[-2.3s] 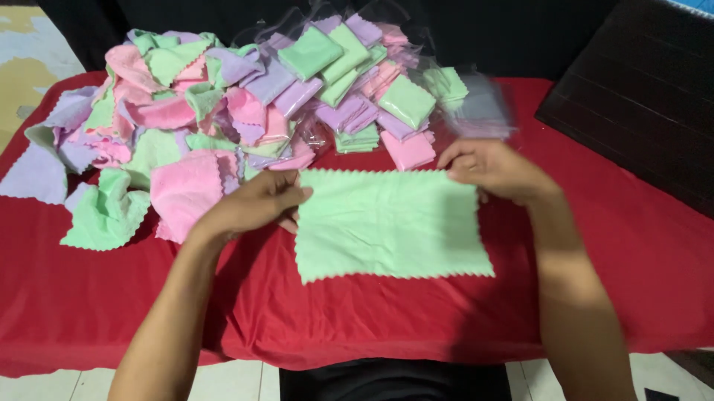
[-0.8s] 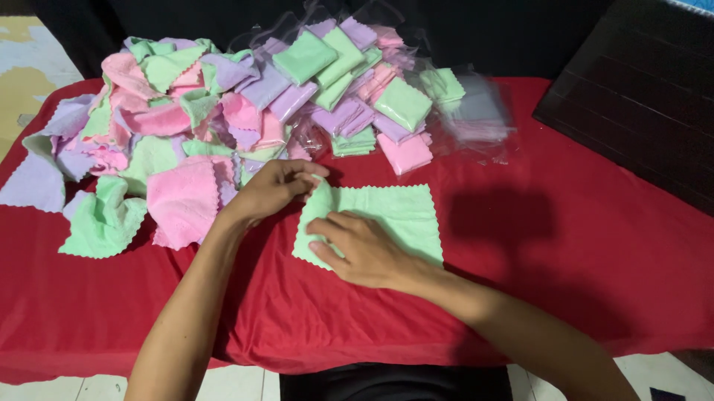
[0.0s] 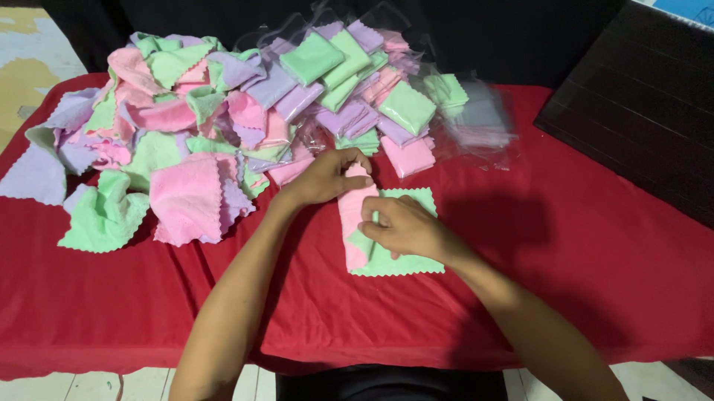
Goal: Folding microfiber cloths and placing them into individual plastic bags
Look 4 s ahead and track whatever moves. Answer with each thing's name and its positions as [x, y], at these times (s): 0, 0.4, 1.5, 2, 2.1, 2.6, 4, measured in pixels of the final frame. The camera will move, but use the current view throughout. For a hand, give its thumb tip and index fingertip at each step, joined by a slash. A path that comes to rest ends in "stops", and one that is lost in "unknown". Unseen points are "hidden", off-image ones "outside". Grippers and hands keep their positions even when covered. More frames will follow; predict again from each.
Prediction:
green and pink microfiber cloth: [388, 228] [388, 228] [392, 231] [390, 229] [390, 230] [392, 230] [368, 228]
left hand: [369, 183]/[371, 170] [373, 184]/[379, 165] [372, 197]/[371, 187] [375, 219]/[370, 189] [374, 222]/[370, 189] [373, 211]/[374, 186] [358, 199]/[358, 176]
right hand: [365, 228]/[361, 227] [375, 239]/[381, 248] [378, 244]/[374, 250] [363, 263]/[366, 265] [378, 239]/[384, 241] [429, 227]/[440, 233] [376, 266]/[371, 248]

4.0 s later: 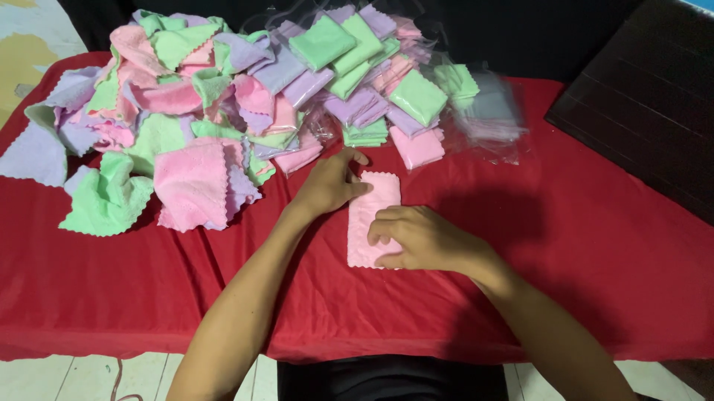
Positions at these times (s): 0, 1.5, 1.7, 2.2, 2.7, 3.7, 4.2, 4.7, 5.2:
green and pink microfiber cloth: [375, 221] [370, 221] [369, 221] [373, 222] [371, 223] [371, 220] [371, 192] [370, 192] [375, 210]
left hand: [365, 190]/[366, 167] [355, 190]/[357, 171] [357, 190]/[358, 171] [397, 212]/[395, 203] [381, 175]/[374, 172] [368, 190]/[350, 182] [371, 176]/[363, 166] [358, 182]/[360, 166] [359, 198]/[370, 188]
right hand: [382, 259]/[378, 241] [348, 268]/[334, 237] [347, 279]/[333, 235] [346, 296]/[336, 251] [378, 249]/[349, 222] [392, 193]/[400, 197] [387, 182]/[389, 182] [378, 184]/[376, 169] [387, 197]/[381, 186]

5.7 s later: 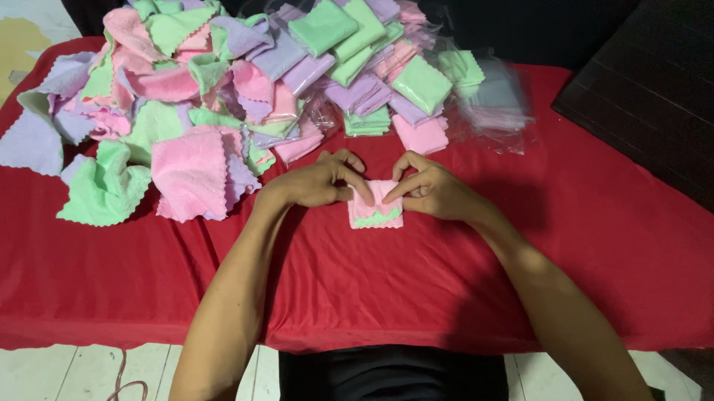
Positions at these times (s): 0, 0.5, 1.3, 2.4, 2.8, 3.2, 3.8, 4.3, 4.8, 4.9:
clear plastic bag: hidden hidden hidden [520, 103] [446, 114] [423, 132] [418, 128] [391, 135] [352, 112] [353, 118]
left hand: [353, 199]/[373, 201] [376, 172]/[380, 171] [378, 172]/[371, 157] [405, 161]/[389, 137] [441, 110]/[418, 97] [417, 121]/[411, 118] [392, 99]/[393, 119] [377, 86]/[371, 88] [317, 70]/[312, 60] [312, 70]/[315, 57]
right hand: [402, 202]/[384, 198] [390, 189]/[373, 176] [439, 142]/[427, 139] [551, 106]/[556, 87] [488, 105]/[492, 94] [453, 128]/[448, 119] [459, 126]/[437, 116] [404, 167]/[389, 128] [387, 168]/[391, 148] [373, 182]/[383, 163]

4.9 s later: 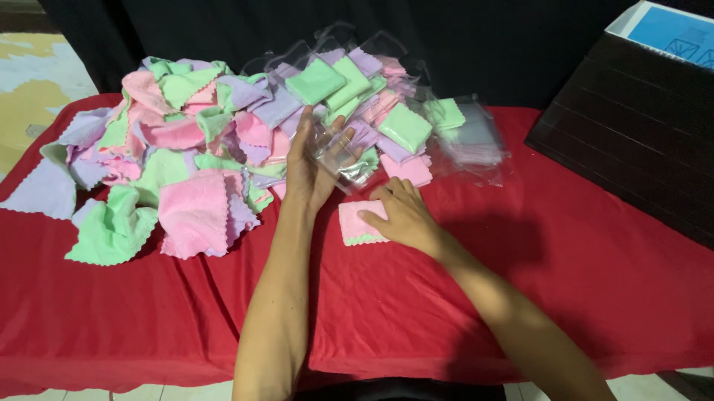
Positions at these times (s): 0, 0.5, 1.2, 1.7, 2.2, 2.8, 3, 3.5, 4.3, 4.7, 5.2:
green and pink microfiber cloth: [364, 222] [393, 196] [390, 184] [396, 184] [395, 174] [384, 169] [380, 171] [387, 163] [374, 162] [373, 163] [364, 165]
clear plastic bag: [344, 158] [326, 147] [380, 163] [387, 165] [386, 155] [378, 161] [378, 163] [385, 160] [375, 161] [376, 162] [362, 165]
left hand: [307, 118]/[309, 107] [303, 122]/[294, 94] [372, 145]/[378, 113] [380, 151]/[395, 118] [388, 163]/[375, 126] [360, 135]/[379, 137] [352, 134]/[377, 135] [340, 137]/[390, 128] [338, 137]/[376, 123] [350, 135]/[385, 124] [328, 132]/[361, 119]
right hand: [364, 215]/[373, 197] [398, 189]/[392, 183] [390, 172]/[381, 170] [399, 173]/[414, 157] [410, 165]/[419, 152] [396, 180]/[380, 160] [393, 183]/[382, 173] [392, 182]/[389, 175] [374, 205]/[370, 172] [368, 209]/[366, 166] [362, 218]/[358, 183]

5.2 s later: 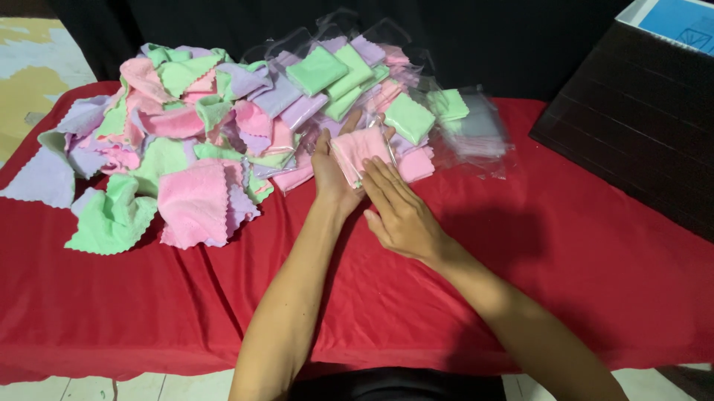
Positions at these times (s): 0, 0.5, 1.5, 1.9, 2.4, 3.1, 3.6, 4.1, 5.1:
green and pink microfiber cloth: [363, 157] [367, 164] [378, 159] [383, 170] [387, 148] [406, 179] [399, 173] [392, 165] [330, 51]
clear plastic bag: [363, 157] [364, 163] [379, 167] [394, 173] [382, 145] [406, 162] [400, 159] [393, 152] [332, 46]
left hand: [328, 123]/[362, 110] [335, 128]/[368, 109] [352, 138]/[383, 124] [378, 142]/[369, 151] [361, 132]/[357, 147] [390, 148]/[388, 164] [380, 142]/[379, 157] [379, 147]/[371, 153] [317, 52]/[308, 40]
right hand: [362, 211]/[358, 175] [359, 208]/[356, 164] [375, 200]/[370, 155] [447, 143]/[391, 155] [405, 163]/[409, 147] [423, 153]/[420, 159] [413, 160]/[415, 160] [408, 165]/[428, 142] [432, 152]/[434, 147]

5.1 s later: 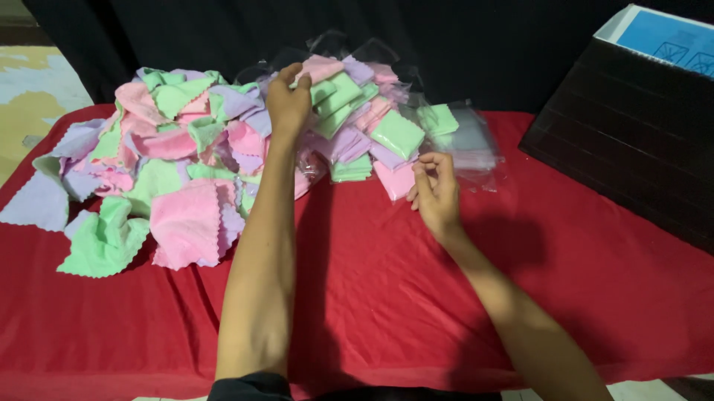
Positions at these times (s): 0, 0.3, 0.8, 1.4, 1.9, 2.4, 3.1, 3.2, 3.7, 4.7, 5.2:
green and pink microfiber cloth: [204, 134] [204, 134] [202, 127] [230, 98] [366, 214] [369, 201] [387, 250] [383, 256] [376, 240] [378, 239] [391, 238]
left hand: [306, 72]/[297, 60] [247, 93]/[255, 80] [180, 118]/[174, 99] [211, 56]/[212, 45] [394, 178]/[376, 182] [353, 155]/[349, 155] [324, 210]/[323, 219] [334, 217]/[326, 224] [318, 208]/[310, 211] [321, 194]/[331, 195] [360, 199]/[362, 193]
right hand: [419, 166]/[422, 161] [410, 172]/[410, 168] [407, 178]/[403, 173] [403, 184]/[396, 181] [393, 183]/[393, 177] [386, 210]/[382, 191] [413, 206]/[412, 203] [408, 214]/[407, 211] [396, 194]/[394, 187] [314, 254]/[300, 238] [379, 254]/[372, 253]

